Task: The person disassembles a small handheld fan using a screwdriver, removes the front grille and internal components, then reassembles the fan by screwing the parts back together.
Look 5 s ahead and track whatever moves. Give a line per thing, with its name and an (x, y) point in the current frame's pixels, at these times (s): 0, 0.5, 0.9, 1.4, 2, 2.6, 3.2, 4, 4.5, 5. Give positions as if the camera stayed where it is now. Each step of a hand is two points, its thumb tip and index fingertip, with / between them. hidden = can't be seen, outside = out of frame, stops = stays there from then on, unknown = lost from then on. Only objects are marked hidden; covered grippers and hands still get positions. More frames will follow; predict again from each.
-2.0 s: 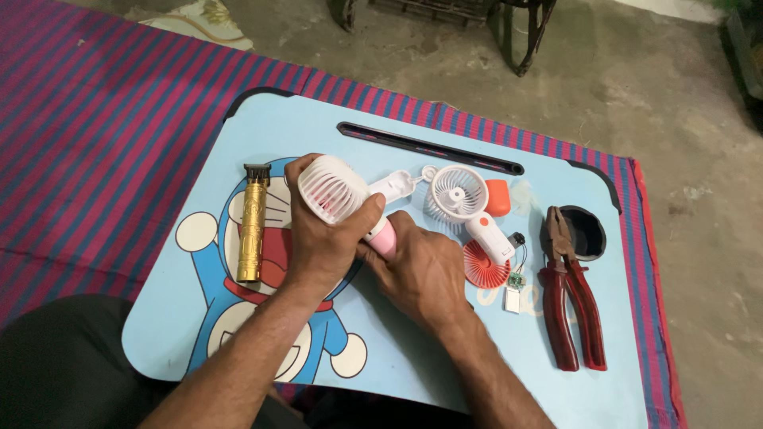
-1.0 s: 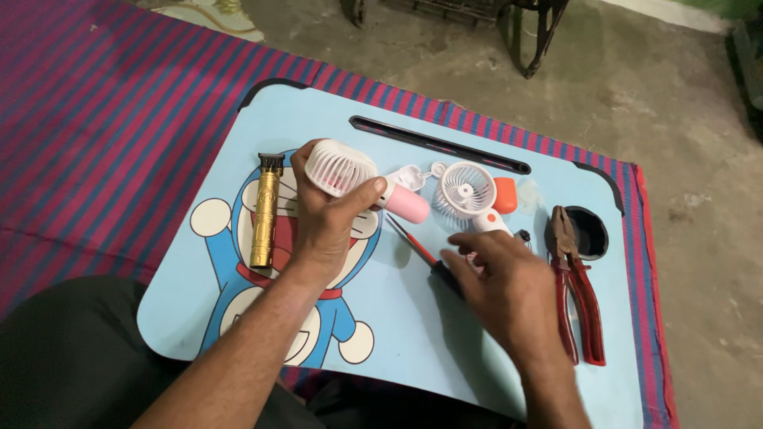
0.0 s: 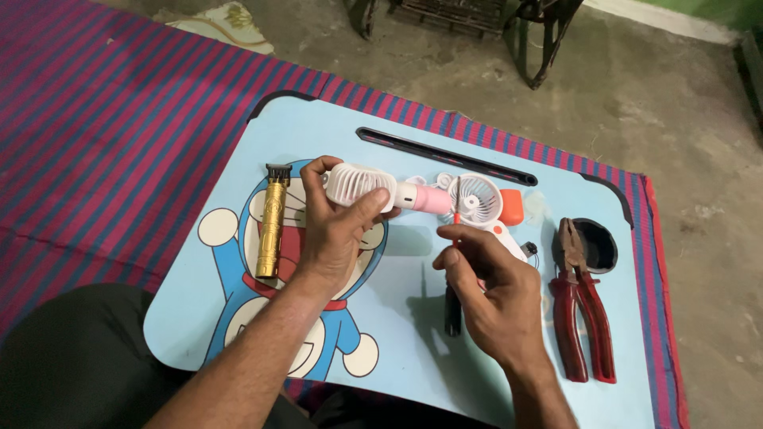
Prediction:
white handheld fan with pink grille: (377, 191) (388, 192) (389, 196) (390, 197) (396, 221) (393, 242) stops
pink handle cap: (434, 200) (445, 197) (446, 193) (446, 193) (435, 185) (423, 188) (426, 190) (429, 195) (413, 184) (408, 183)
red and black screwdriver: (454, 256) (473, 261) (486, 262) (477, 264) (482, 265) (496, 269) (499, 274) (495, 284) (511, 252) (478, 262)
left hand: (378, 192)/(344, 161) (394, 205)/(364, 162) (397, 209)/(363, 173) (398, 214)/(377, 176) (382, 198)/(369, 194) (397, 211)/(411, 190) (402, 208)/(420, 196) (404, 214)/(420, 203) (398, 205)/(407, 195) (399, 205)/(415, 186)
right hand: (450, 256)/(445, 233) (448, 253)/(459, 224) (472, 250)/(464, 230) (467, 249)/(455, 235) (477, 250)/(457, 238) (486, 255)/(475, 250) (500, 250)/(471, 253) (482, 263)/(461, 267) (478, 302)/(484, 226) (465, 265)/(465, 237)

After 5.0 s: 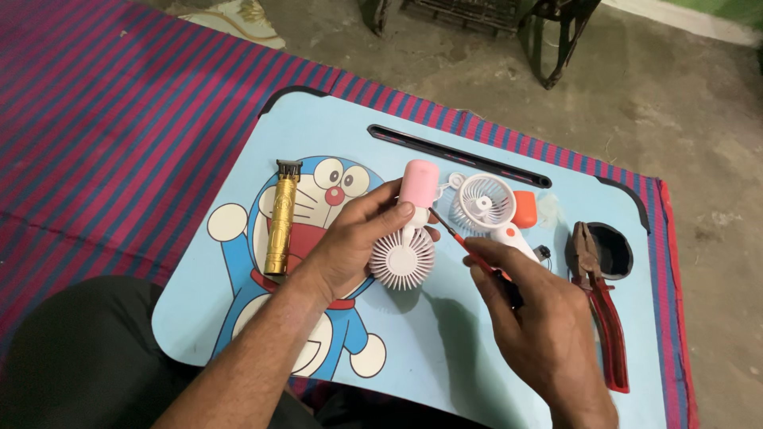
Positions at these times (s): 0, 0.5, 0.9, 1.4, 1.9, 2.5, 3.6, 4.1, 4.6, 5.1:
pink handle cap: (418, 184) (427, 192) (429, 193) (429, 192) (429, 192) (425, 190) (419, 189) (424, 192) stops
red and black screwdriver: (489, 267) (491, 260) (487, 262) (485, 262) (487, 259) (485, 256) (497, 267) (479, 268) (476, 271) (474, 274)
left hand: (409, 206)/(425, 187) (418, 215)/(429, 180) (423, 227)/(425, 179) (423, 226)/(428, 174) (423, 227)/(427, 174) (422, 227)/(419, 173) (402, 210)/(427, 192) (404, 206)/(429, 191) (409, 209)/(429, 187) (412, 210)/(428, 190)
right hand: (475, 270)/(476, 242) (488, 267)/(479, 248) (502, 275)/(473, 250) (493, 278)/(471, 245) (507, 277)/(473, 241) (485, 262)/(472, 244) (495, 279)/(502, 257) (478, 280)/(471, 252) stops

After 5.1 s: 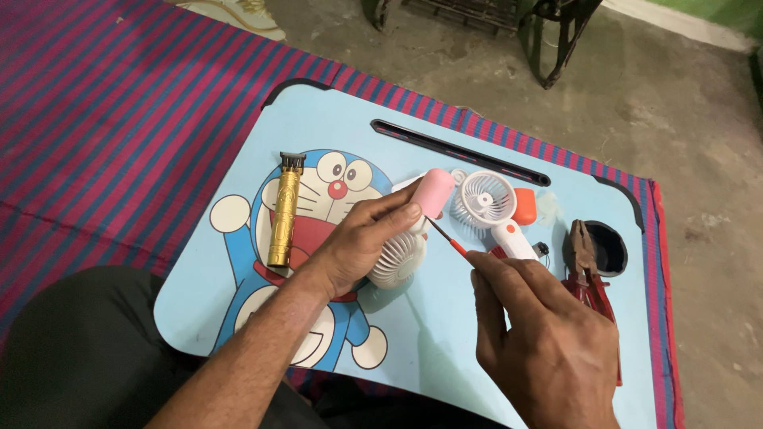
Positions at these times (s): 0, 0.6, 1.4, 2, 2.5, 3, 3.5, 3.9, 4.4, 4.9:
white handheld fan with pink grille: (402, 245) (401, 247) (396, 238) (398, 243) (404, 250) (402, 259) (410, 258) (413, 242) (403, 196) (393, 200)
pink handle cap: (433, 192) (433, 192) (420, 182) (427, 185) (438, 199) (447, 213) (458, 212) (474, 212) (457, 226) (436, 240)
red and black screwdriver: (483, 269) (482, 272) (498, 266) (456, 255) (456, 263) (457, 275) (457, 275) (457, 275) (457, 275) hidden
left hand: (418, 206)/(431, 187) (417, 206)/(430, 184) (392, 191)/(428, 197) (400, 198)/(430, 191) (409, 216)/(433, 197) (419, 232)/(438, 212) (423, 240)/(439, 230) (403, 212)/(425, 193) (397, 209)/(389, 158) (385, 187)/(389, 162)
right hand: (479, 274)/(477, 252) (476, 276)/(478, 256) (494, 282)/(489, 260) (454, 277)/(453, 252) (456, 275)/(459, 246) (446, 225)/(460, 199) (459, 218)/(464, 198) (472, 220)/(477, 193) (439, 238)/(454, 203) (416, 250)/(431, 216)

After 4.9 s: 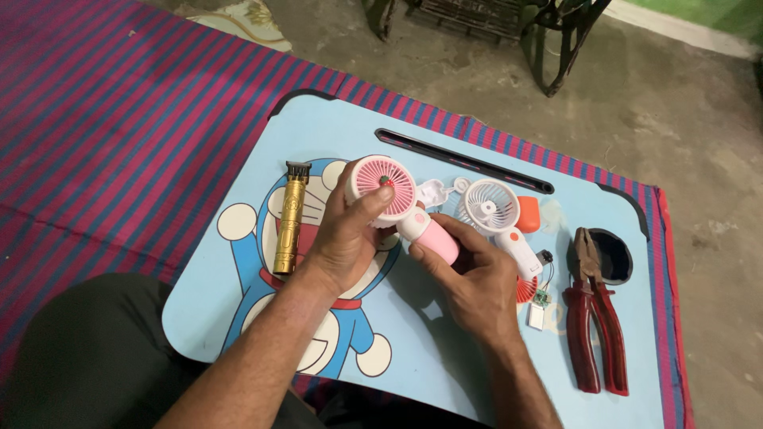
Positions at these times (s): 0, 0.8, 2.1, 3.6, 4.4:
white handheld fan with pink grille: (395, 204) (391, 202) (386, 200) (354, 200) (317, 207)
pink handle cap: (438, 243) (437, 244) (439, 246) (436, 238) (381, 216)
left hand: (386, 190)/(390, 166) (383, 192)/(387, 164) (374, 187)/(378, 163) (299, 165)/(352, 156) (250, 175)/(312, 161)
right hand: (417, 253)/(432, 219) (417, 252)/(435, 219) (417, 253)/(434, 218) (424, 250)/(440, 213) (367, 233)/(398, 223)

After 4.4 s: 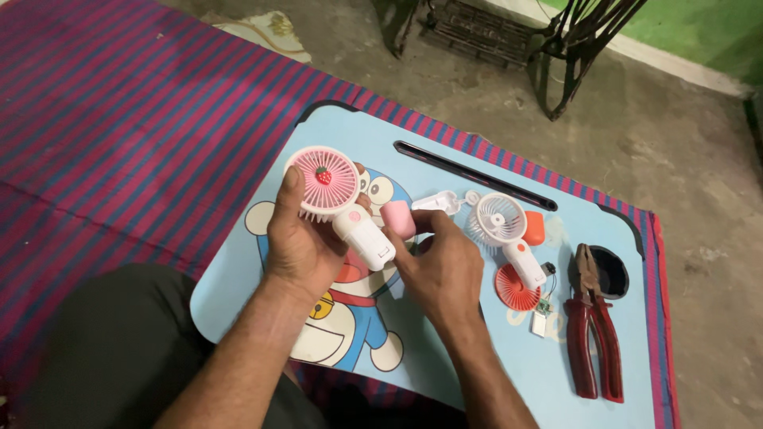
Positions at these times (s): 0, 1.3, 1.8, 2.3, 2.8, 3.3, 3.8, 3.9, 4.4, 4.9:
white handheld fan with pink grille: (341, 206) (335, 214) (342, 219) (374, 229) (397, 243) (395, 237) (410, 237) (415, 237) (441, 239) (448, 241)
pink handle cap: (397, 219) (375, 206) (378, 195) stops
left hand: (285, 171)/(337, 163) (282, 173)/(335, 166) (290, 181)/(340, 172) (329, 201)/(371, 179) (360, 221)/(394, 190) (355, 220)/(390, 186) (375, 225)/(405, 191) (380, 226)/(407, 191) (412, 240)/(425, 196) (432, 251)/(432, 192)
right hand: (384, 235)/(412, 227) (355, 221)/(395, 212) (354, 219)/(399, 205) (410, 249)/(435, 235) (454, 275)/(472, 265) (447, 279)/(468, 271) (453, 283)/(472, 271) (455, 282)/(477, 268) (457, 286)/(491, 256) (469, 285)/(497, 255)

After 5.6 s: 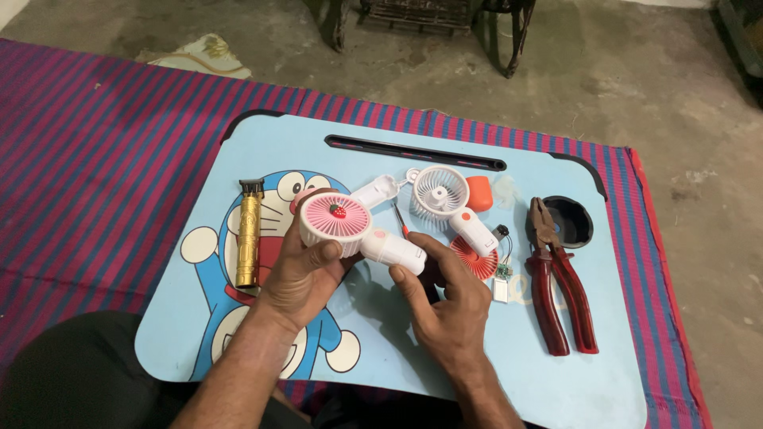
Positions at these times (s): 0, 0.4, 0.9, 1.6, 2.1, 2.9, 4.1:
white handheld fan with pink grille: (360, 234) (361, 238) (369, 235) (374, 241) (368, 233) (369, 228) (362, 234)
left hand: (335, 248)/(341, 196) (328, 251)/(343, 199) (342, 247)/(347, 193) (349, 241)/(356, 202) (353, 249)/(338, 189) (353, 251)/(331, 181) (341, 236)/(341, 194)
right hand: (395, 268)/(415, 237) (401, 267)/(417, 236) (406, 267)/(436, 236) (402, 275)/(435, 244) (400, 274)/(431, 240) (408, 269)/(429, 233) (404, 279)/(416, 255)

